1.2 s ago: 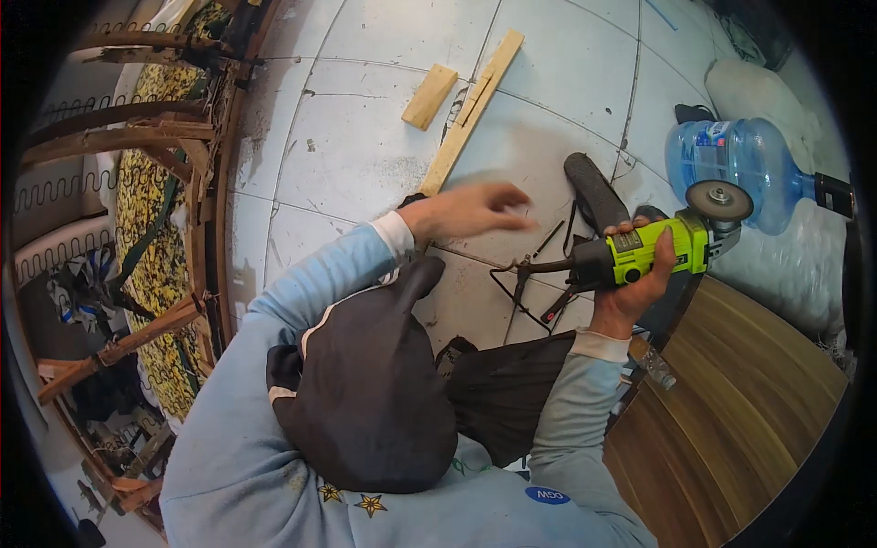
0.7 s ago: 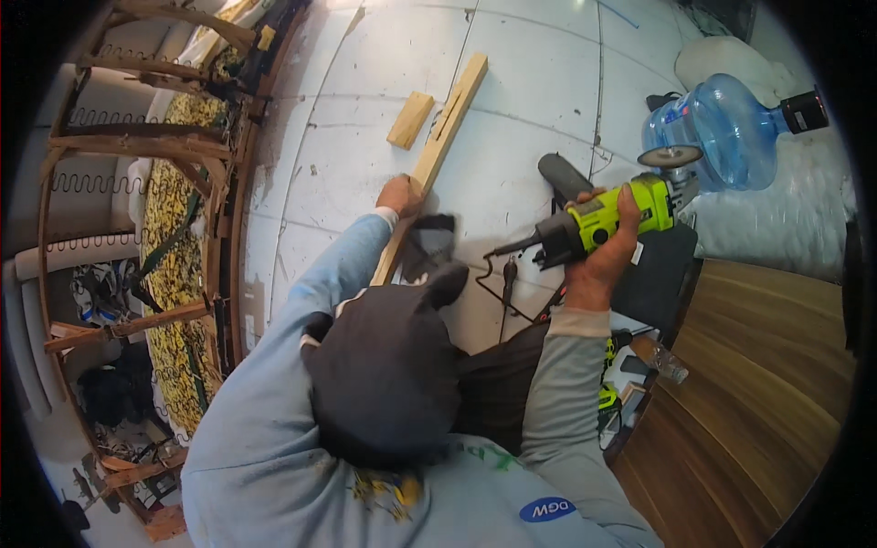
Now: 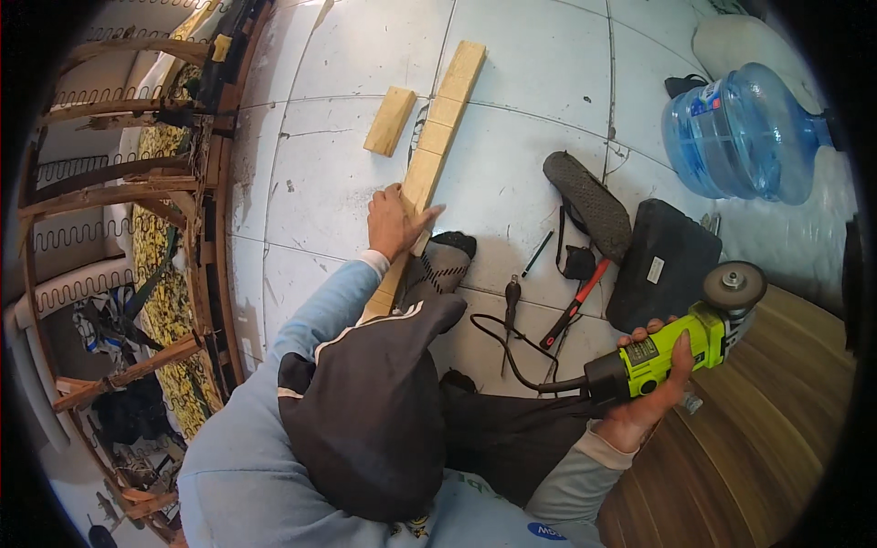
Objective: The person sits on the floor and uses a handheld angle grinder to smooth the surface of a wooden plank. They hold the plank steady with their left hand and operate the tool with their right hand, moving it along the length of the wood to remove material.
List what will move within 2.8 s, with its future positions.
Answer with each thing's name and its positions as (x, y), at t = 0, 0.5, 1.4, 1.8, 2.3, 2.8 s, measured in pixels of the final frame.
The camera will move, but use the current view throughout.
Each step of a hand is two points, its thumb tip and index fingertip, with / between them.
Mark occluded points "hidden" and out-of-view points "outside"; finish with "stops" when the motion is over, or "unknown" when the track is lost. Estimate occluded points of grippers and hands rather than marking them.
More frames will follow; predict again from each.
lime green angle grinder: (676, 349) (671, 337) (670, 315) (644, 294) (642, 282) (677, 289)
long wooden plank: (422, 175) (421, 177) (424, 163) (421, 156) stops
left hand: (436, 213)/(397, 188) (419, 228)/(392, 210) (419, 212)/(396, 203) (416, 211)/(392, 201) stops
right hand: (687, 337)/(674, 317) (679, 327)/(667, 309) (685, 342)/(649, 297) (612, 289)/(639, 281) (621, 285)/(655, 299) (683, 284)/(667, 279)

